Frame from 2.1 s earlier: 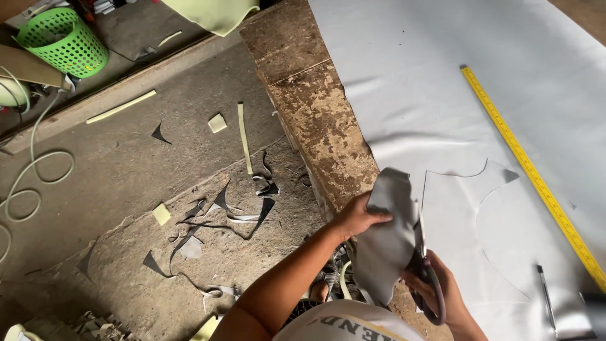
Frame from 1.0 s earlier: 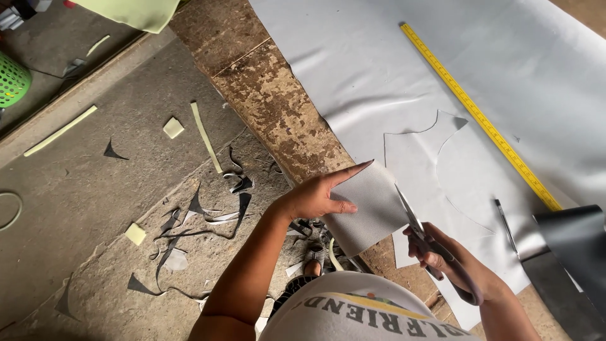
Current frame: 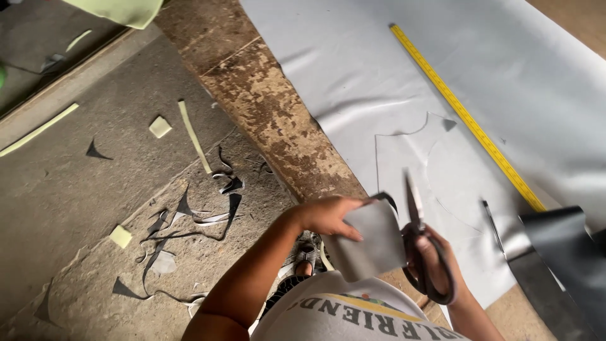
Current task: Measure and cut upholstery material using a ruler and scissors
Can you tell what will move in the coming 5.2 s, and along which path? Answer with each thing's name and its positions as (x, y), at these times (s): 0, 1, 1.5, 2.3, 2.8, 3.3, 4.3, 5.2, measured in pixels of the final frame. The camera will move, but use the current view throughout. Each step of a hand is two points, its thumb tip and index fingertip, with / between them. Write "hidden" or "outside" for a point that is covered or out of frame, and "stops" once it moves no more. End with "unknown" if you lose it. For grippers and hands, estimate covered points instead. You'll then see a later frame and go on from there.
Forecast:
large scissors with dark handles: (419, 232) (426, 206) (433, 189) (415, 221) (429, 240) (453, 247) outside (419, 256)
folded grey vinyl piece: (371, 242) (397, 242) (389, 203) (360, 147) (381, 161) (399, 192) outside (602, 336)
left hand: (361, 240)/(375, 199) (377, 215)/(379, 234) (382, 204)/(382, 197) (362, 161)/(356, 148) (396, 176)/(397, 170) (401, 215)/(397, 185) (376, 239)/(374, 238) (373, 214)/(370, 230)
right hand: (418, 237)/(403, 235) (414, 225)/(408, 201) (420, 198)/(425, 177) (420, 230)/(397, 212) (427, 240)/(411, 245) (454, 240)/(444, 254) (575, 318)/(582, 329) (423, 250)/(402, 261)

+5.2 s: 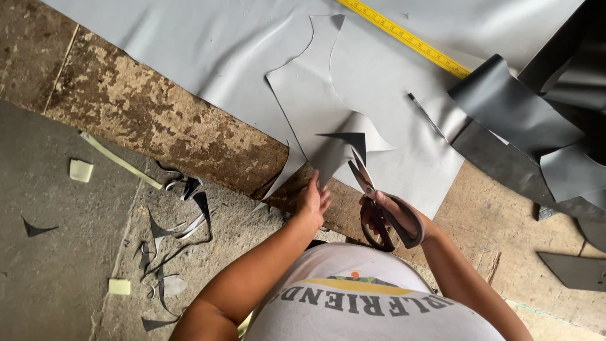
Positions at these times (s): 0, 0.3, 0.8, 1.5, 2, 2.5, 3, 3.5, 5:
large scissors with dark handles: (373, 197) (380, 202) (372, 206) (365, 195) (357, 177) (344, 161) (340, 136) (333, 114) (298, 215)
grey vinyl pattern panel: (314, 118) (318, 123) (315, 133) (315, 147) (312, 164) (307, 172) (305, 182) (302, 191) (186, 158)
left hand: (318, 170)/(324, 186) (337, 186)/(322, 182) (339, 201)/(326, 186) (347, 217)/(340, 203) (338, 227)/(333, 215) (345, 232)/(339, 218) (336, 241)/(332, 225) (335, 238)/(337, 224) (257, 166)/(246, 153)
right hand: (373, 192)/(361, 208) (369, 203)/(374, 212) (362, 203)/(365, 216) (350, 188)/(355, 201) (344, 169)/(350, 188) (317, 155)/(327, 174) (322, 124)/(332, 143) (318, 101)/(328, 123) (282, 238)/(286, 202)

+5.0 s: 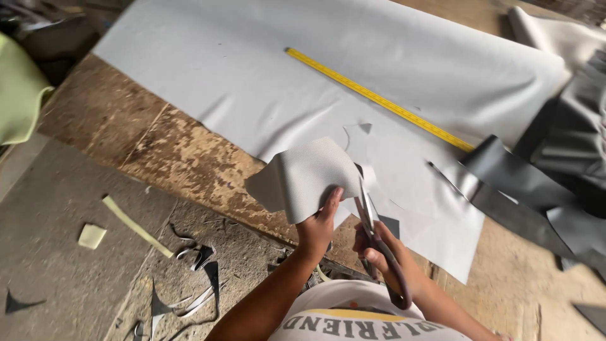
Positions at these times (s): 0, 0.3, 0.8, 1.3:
large scissors with dark handles: (374, 237) (370, 243) (386, 246) (437, 228)
grey vinyl pattern panel: (308, 178) (325, 193) (342, 208) (398, 227)
left hand: (342, 195)/(332, 186) (348, 209)/(323, 188) (365, 237)/(348, 209) (415, 256)/(405, 239)
right hand: (368, 253)/(357, 231) (358, 261)/(357, 234) (375, 250)/(379, 253) (424, 223)/(430, 228)

